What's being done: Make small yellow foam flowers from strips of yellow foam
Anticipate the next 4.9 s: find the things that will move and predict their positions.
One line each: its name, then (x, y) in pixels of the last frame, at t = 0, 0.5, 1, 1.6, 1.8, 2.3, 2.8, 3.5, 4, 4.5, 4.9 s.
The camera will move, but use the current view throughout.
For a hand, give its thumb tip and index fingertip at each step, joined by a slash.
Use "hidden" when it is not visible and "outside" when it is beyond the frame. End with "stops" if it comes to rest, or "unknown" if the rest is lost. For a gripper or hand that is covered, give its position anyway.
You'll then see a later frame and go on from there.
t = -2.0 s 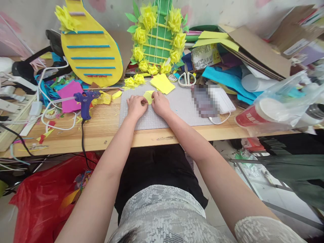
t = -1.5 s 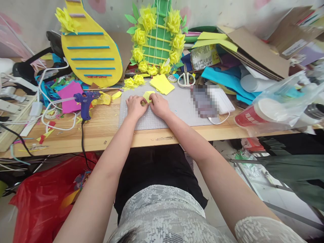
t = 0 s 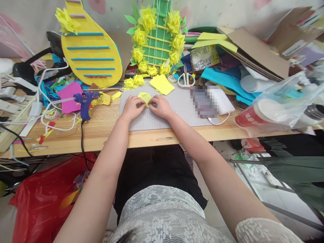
left hand: (144, 105)/(146, 106) (143, 104)/(144, 100) (143, 104)/(145, 103) (147, 106)/(145, 104) (148, 106)/(145, 104) (142, 104)/(145, 104) (134, 105)/(141, 96) (140, 103)/(143, 99) (142, 104)/(144, 97) (143, 101)/(143, 96) (143, 101)/(142, 96)
right hand: (150, 104)/(148, 105) (148, 104)/(148, 104) (148, 104)/(148, 103) (152, 103)/(148, 103) (151, 103)/(148, 103) (148, 105)/(148, 103) (146, 104)/(147, 102) (155, 101)/(149, 100) (157, 103)/(152, 98) (155, 100)/(154, 96) (156, 100)/(154, 96)

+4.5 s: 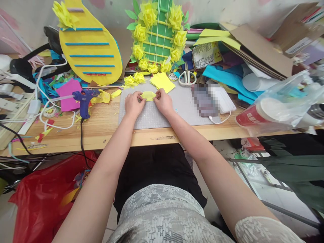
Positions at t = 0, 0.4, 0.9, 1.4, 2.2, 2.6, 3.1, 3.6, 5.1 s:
thin yellow foam piece: (148, 96) (148, 95) (148, 95) (149, 95) (149, 97) (149, 104) (149, 106) (148, 98) (148, 99)
left hand: (144, 99)/(143, 95) (143, 99)/(143, 95) (145, 100)/(147, 100) (144, 100)/(146, 100) (145, 92)/(147, 86) (154, 99)/(153, 94) (151, 104)/(155, 99) (143, 92)/(147, 91) (143, 99)/(143, 96)
right hand: (155, 99)/(154, 94) (156, 98)/(154, 94) (155, 98)/(152, 98) (155, 98)/(152, 98) (158, 98)/(152, 96) (162, 96)/(159, 91) (167, 94)/(164, 90) (167, 94)/(163, 89) (154, 99)/(153, 96)

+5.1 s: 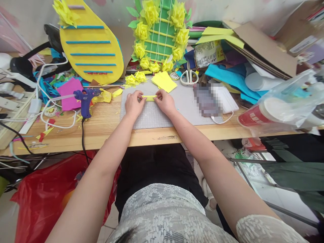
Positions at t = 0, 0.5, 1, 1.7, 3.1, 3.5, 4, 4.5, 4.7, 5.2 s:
left hand: (145, 98)/(144, 95) (143, 100)/(144, 96) (143, 100)/(147, 100) (146, 100)/(146, 100) (147, 99)/(147, 95) (147, 99)/(148, 95) (144, 100)/(148, 99) (138, 99)/(142, 99) (140, 99)/(142, 99) (146, 100)/(146, 98)

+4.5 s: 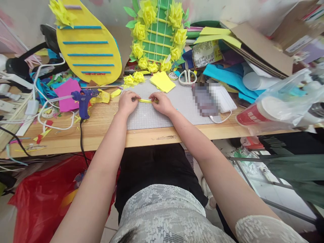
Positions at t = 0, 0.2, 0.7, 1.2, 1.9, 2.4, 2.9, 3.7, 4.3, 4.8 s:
thin yellow foam piece: (145, 101) (146, 101) (149, 98) (152, 99) (152, 98) (152, 98) (154, 98) (155, 98) (154, 98) (156, 95)
left hand: (137, 99)/(140, 99) (139, 99)/(141, 99) (145, 100)/(145, 99) (154, 103)/(151, 100) (158, 103)/(154, 99) (159, 101)/(154, 101) (160, 101)/(155, 102) (160, 101)/(156, 101) (159, 99)/(156, 101) (156, 97)/(155, 101)
right hand: (154, 102)/(149, 100) (153, 101)/(149, 99) (152, 101)/(149, 97) (154, 99)/(153, 92) (153, 93)/(156, 86) (152, 93)/(156, 86) (154, 89)/(160, 85) (156, 87)/(160, 83) (154, 90)/(159, 84) (158, 86)/(165, 81)

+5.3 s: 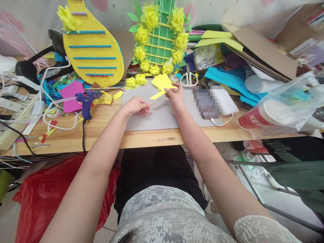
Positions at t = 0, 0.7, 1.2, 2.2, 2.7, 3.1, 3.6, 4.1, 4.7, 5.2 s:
thin yellow foam piece: (157, 95) (146, 90) (142, 89) (138, 91) stops
thin yellow foam piece: hidden hidden hidden (163, 86) (160, 96) (161, 91) (153, 103) (155, 101) stops
left hand: (153, 103)/(148, 108) (140, 95)/(136, 89) (135, 91)/(135, 83) (151, 97)/(145, 88) (153, 98)/(148, 90) (153, 98)/(148, 89) (141, 106)/(147, 93) (146, 102)/(144, 95) (146, 100)/(143, 91) (147, 101)/(148, 97)
right hand: (163, 87)/(171, 84) (166, 90)/(170, 84) (167, 90)/(164, 85) (170, 81)/(168, 82) (167, 98)/(164, 97) (171, 93)/(168, 92) (162, 105)/(159, 105) (164, 102)/(164, 95) (163, 99)/(166, 92) (162, 98)/(164, 95)

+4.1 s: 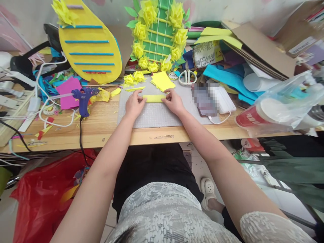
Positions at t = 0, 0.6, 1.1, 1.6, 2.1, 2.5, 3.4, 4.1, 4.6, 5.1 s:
left hand: (145, 99)/(142, 92) (144, 98)/(141, 88) (145, 98)/(146, 95) (151, 99)/(146, 97) (152, 101)/(146, 98) (148, 101)/(146, 98) (146, 99)/(145, 99) (147, 96)/(146, 88) (146, 104)/(147, 99) (144, 106)/(145, 97)
right hand: (162, 100)/(163, 93) (162, 96)/(164, 90) (161, 96)/(162, 93) (157, 96)/(161, 96) (166, 100)/(164, 96) (158, 100)/(153, 98) (157, 100)/(152, 98) (159, 99)/(152, 99) (154, 105)/(151, 105) (151, 102)/(153, 103)

